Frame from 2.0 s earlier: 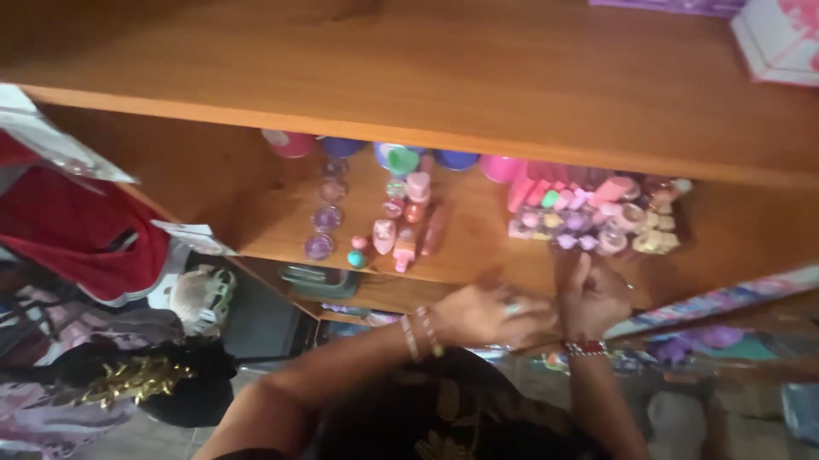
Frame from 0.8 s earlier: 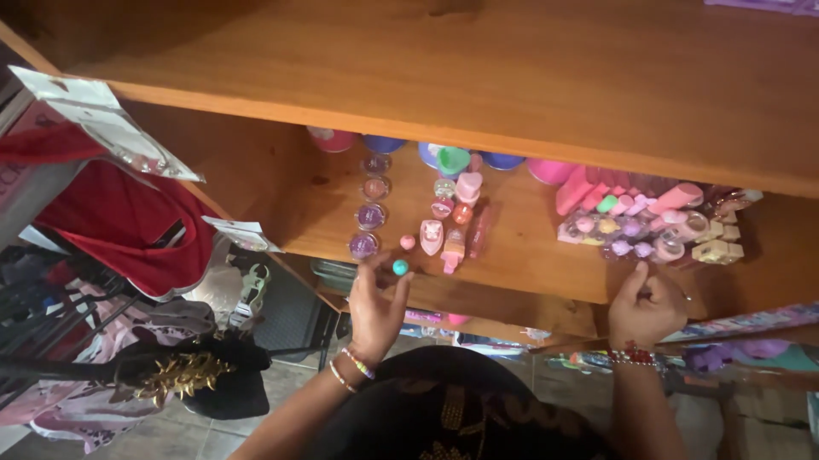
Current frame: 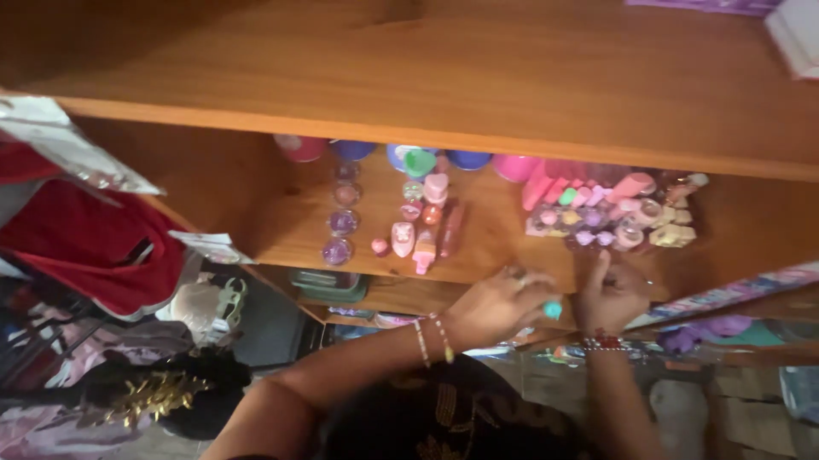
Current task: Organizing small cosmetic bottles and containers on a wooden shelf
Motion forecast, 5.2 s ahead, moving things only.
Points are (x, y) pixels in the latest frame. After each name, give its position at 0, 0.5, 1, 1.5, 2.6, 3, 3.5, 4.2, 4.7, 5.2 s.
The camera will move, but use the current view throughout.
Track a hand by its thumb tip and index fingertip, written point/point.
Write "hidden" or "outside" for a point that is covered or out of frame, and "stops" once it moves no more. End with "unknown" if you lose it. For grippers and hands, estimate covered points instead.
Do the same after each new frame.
small bottle with teal round cap: (552, 309) (565, 245) (565, 243) (566, 241) (564, 232) stops
left hand: (550, 305)/(560, 295) (566, 254)/(561, 233) (567, 263)/(555, 234) (565, 257)/(554, 239) (554, 245)/(554, 231) (555, 247)/(556, 230) (556, 246)/(555, 229) (557, 244)/(554, 228) (510, 325)/(517, 316) (397, 253)/(383, 242)
right hand: (607, 251)/(598, 282) (607, 250)/(603, 283) (602, 250)/(602, 282) (562, 248)/(578, 252) (563, 247)/(577, 260) (564, 246)/(578, 260) (567, 246)/(582, 260) (569, 245)/(583, 257) (581, 243)/(583, 266) (575, 244)/(583, 259)

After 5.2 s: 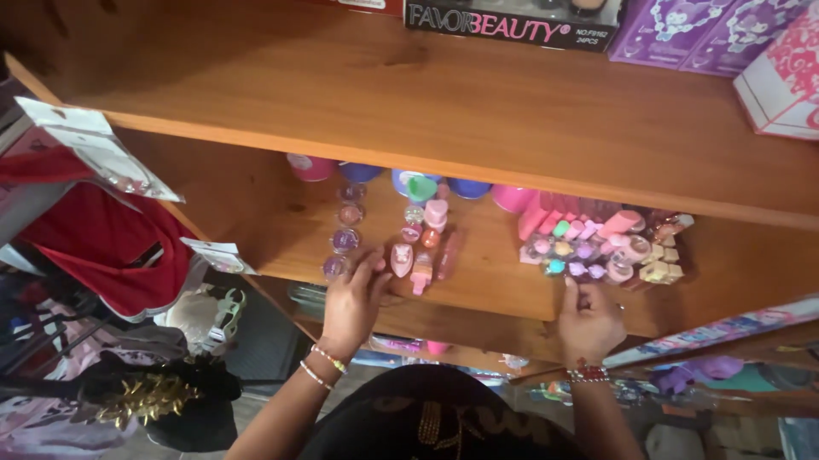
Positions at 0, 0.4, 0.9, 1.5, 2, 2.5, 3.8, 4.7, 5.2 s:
small bottle with pink round cap: (379, 264) (464, 306) (543, 274) (540, 271) (538, 271) (537, 267) stops
left hand: (393, 272)/(381, 260) (468, 307)/(462, 297) (552, 280)/(549, 266) (549, 278)/(545, 266) (543, 282)/(538, 268) (545, 274)/(539, 267) (537, 274)/(528, 256) (532, 316)/(528, 307) (393, 316)/(394, 307)
right hand: (566, 276)/(574, 291) (567, 277)/(574, 292) (569, 278)/(576, 291) (558, 271)/(568, 258) (551, 271)/(561, 259) (551, 270)/(561, 260) (553, 269)/(561, 260) (554, 271)/(560, 264) (561, 274)/(561, 272)

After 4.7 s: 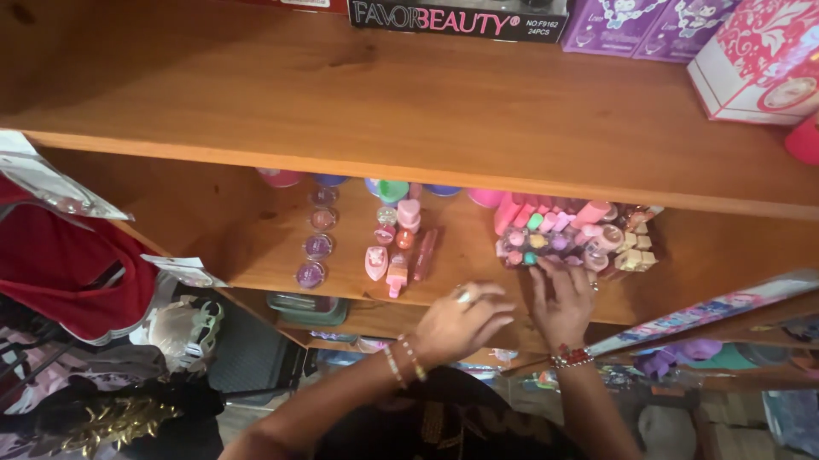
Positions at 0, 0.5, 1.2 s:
left hand: (510, 317)/(506, 307) (369, 324)/(371, 315) (276, 254)/(267, 239)
right hand: (533, 268)/(537, 261) (539, 271)/(539, 269) (415, 325)/(409, 318)

